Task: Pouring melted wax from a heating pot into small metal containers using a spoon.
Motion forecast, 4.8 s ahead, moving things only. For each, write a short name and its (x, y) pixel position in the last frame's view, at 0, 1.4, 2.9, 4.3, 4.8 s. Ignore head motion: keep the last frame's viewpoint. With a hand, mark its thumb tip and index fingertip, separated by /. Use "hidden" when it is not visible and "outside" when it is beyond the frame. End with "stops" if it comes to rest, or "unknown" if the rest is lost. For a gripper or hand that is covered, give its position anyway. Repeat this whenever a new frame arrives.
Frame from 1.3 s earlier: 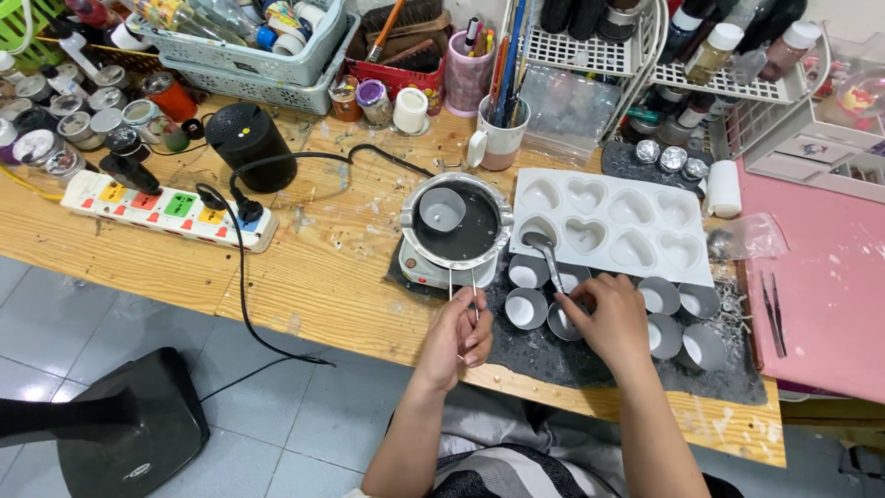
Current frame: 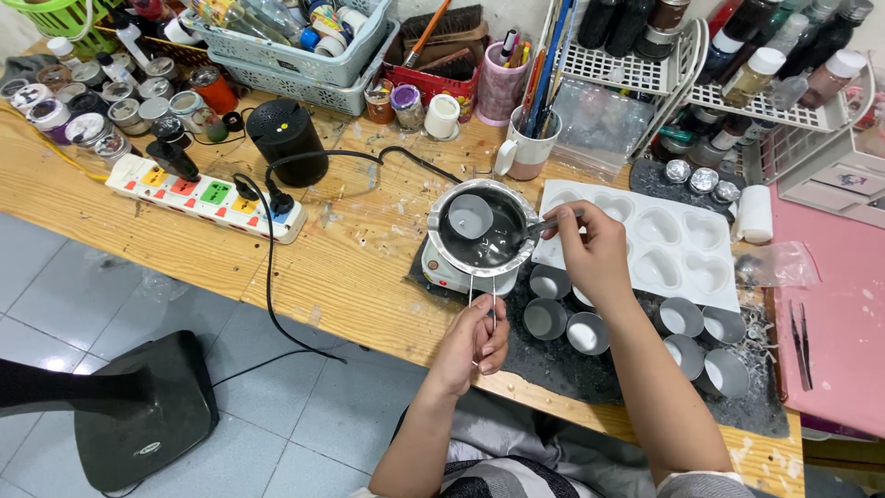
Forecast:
metal spoon: (539, 227) (514, 235) (511, 230) (500, 241) (524, 221)
small round metal cup: (470, 216) (474, 221) (486, 227) (485, 233) (496, 243)
right hand: (558, 213)/(547, 220) (518, 238)/(516, 230) (522, 241)/(521, 231) (514, 252)/(501, 238) (540, 239)/(535, 223)

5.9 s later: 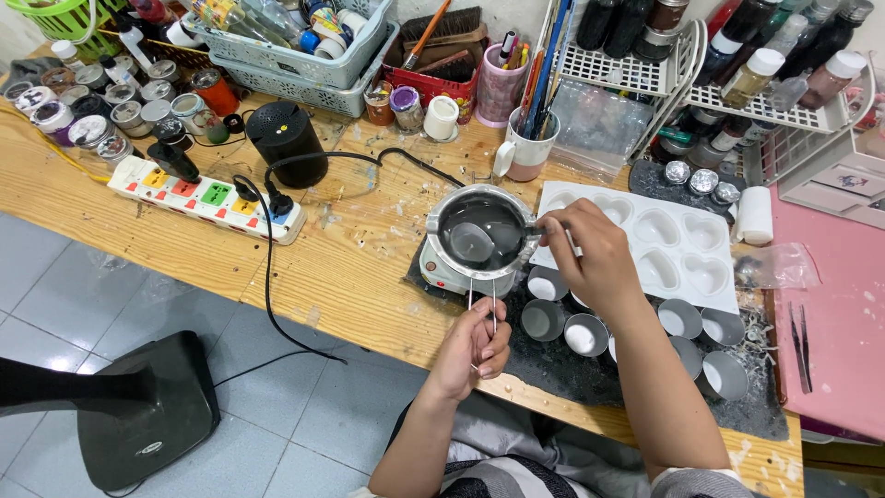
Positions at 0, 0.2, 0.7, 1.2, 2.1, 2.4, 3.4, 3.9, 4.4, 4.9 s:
small round metal cup: (470, 243) (462, 236) (466, 223) (475, 220) (487, 221) stops
right hand: (545, 225)/(542, 225) (552, 221)/(548, 220) (557, 209)/(546, 223) (559, 224)/(550, 233) (584, 195)/(564, 211) (602, 204)/(583, 208) (569, 202)/(552, 215) (594, 193)/(573, 205) (540, 226)/(533, 232) (574, 197)/(554, 213)

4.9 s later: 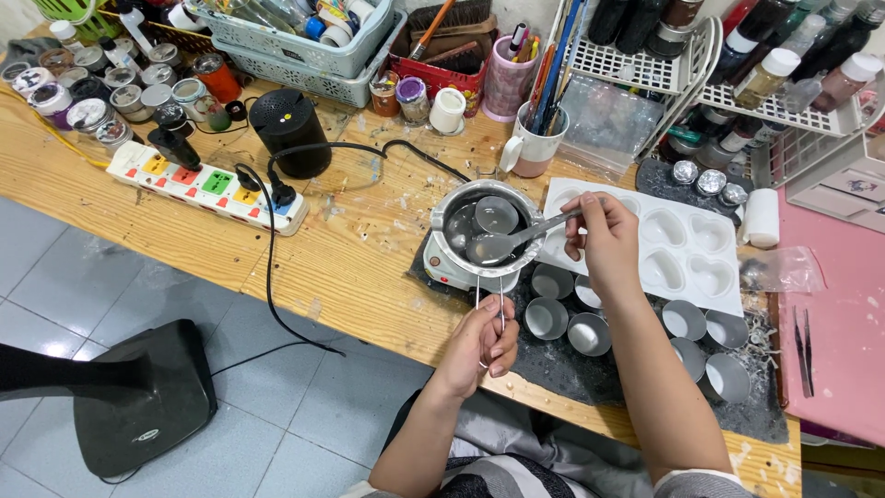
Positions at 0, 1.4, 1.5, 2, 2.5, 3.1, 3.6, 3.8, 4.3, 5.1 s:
metal spoon: (530, 232) (526, 225) (523, 229) (516, 264) (535, 224) (540, 202) (545, 204) (550, 204) (564, 202) (548, 243)
small round metal cup: (495, 216) (471, 218) (470, 224) (500, 244) (504, 227) (500, 228) (510, 223) (512, 225) (516, 225) (500, 249)
right hand: (587, 195)/(567, 211) (534, 237)/(532, 230) (530, 235)/(528, 223) (537, 255)/(526, 258) (572, 226)/(557, 234) (572, 209)/(562, 207) (570, 217)/(565, 211) (580, 214)/(572, 214) (602, 206)/(590, 208) (563, 225)/(557, 231)

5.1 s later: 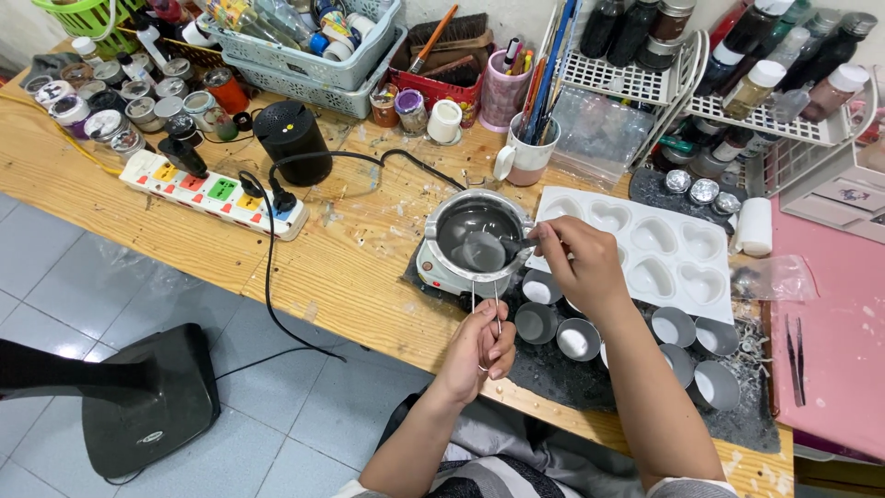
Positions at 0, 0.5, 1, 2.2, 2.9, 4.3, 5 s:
metal spoon: (527, 248) (526, 229) (523, 226) (465, 211) (509, 211) (518, 220) (469, 204)
small round metal cup: (481, 253) (463, 244) (468, 249) (482, 246) (494, 245) (464, 252) (469, 250)
left hand: (488, 307)/(501, 319) (495, 307)/(507, 319) (475, 305)/(490, 321) (470, 293)/(494, 316) stops
right hand: (541, 230)/(536, 236) (539, 227)/(541, 226) (533, 232)/(530, 225) (482, 199)/(485, 195) (531, 225)/(526, 214) (529, 226)/(534, 219) (467, 180)/(483, 185)

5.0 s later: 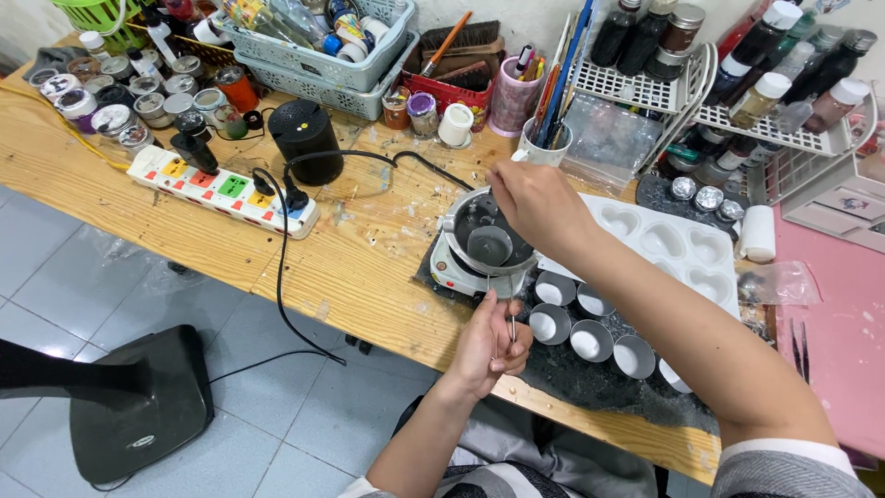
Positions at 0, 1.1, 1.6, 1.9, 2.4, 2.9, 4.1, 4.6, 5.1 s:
metal spoon: (491, 201) (499, 191) (507, 196) (509, 182) (547, 197) (577, 183) (606, 252) (608, 265) (625, 252)
steel melting pot with wire handle: (494, 232) (496, 231) (495, 232) (499, 232) (502, 229) (504, 231) (509, 236) stops
small round metal cup: (489, 246) (503, 248) (502, 247) (504, 248) (504, 246) (500, 247) (502, 252) (504, 249) (509, 247)
left hand: (488, 291)/(515, 313) (489, 290)/(513, 313) (488, 290)/(513, 314) (486, 289)/(509, 312) (477, 283)/(499, 306) (450, 274)/(479, 296) (449, 276)/(468, 301) (458, 280)/(481, 303) (467, 283)/(491, 302)
right hand: (490, 177)/(505, 183) (512, 163)/(517, 167) (513, 165)/(523, 170) (521, 156)/(522, 164) (569, 202)/(559, 193) (625, 183)/(611, 180) (656, 267)/(639, 263) (645, 286)/(635, 281) (665, 274)/(654, 266)

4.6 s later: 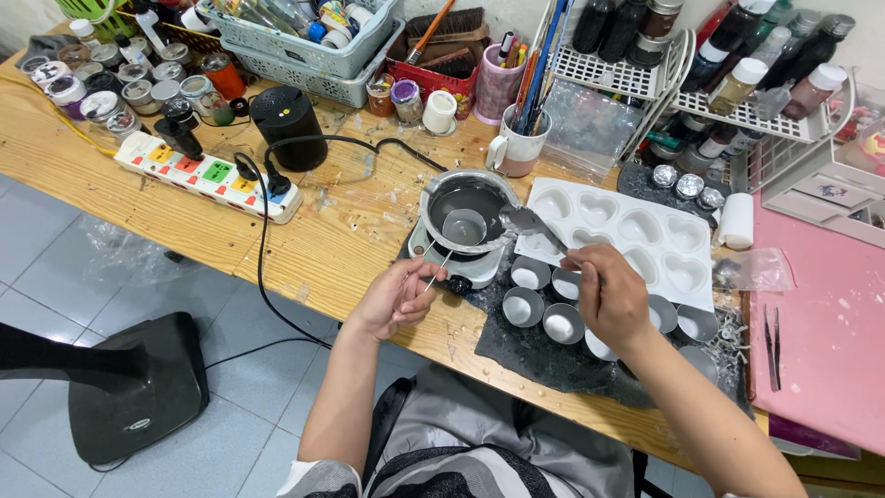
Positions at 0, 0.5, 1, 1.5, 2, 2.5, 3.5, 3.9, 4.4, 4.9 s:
metal spoon: (552, 238) (568, 225) (566, 236) (568, 229) (553, 242) (539, 238) (545, 234) (527, 238) (554, 226) (539, 247)
left hand: (418, 257)/(440, 279) (427, 260)/(450, 279) (426, 260)/(450, 279) (427, 264)/(450, 283) (426, 264)/(451, 283) (434, 270)/(461, 288) (442, 276)/(468, 291) (444, 276)/(472, 290) (448, 278)/(477, 292) (450, 281)/(479, 293)
right hand: (586, 258)/(577, 253) (605, 246)/(595, 238) (597, 270)/(590, 260) (600, 256)/(592, 248) (584, 275)/(577, 266) (586, 259)/(572, 248) (581, 255)/(572, 245) (546, 264)/(544, 260) (580, 248)/(571, 243) (553, 273)/(553, 276)

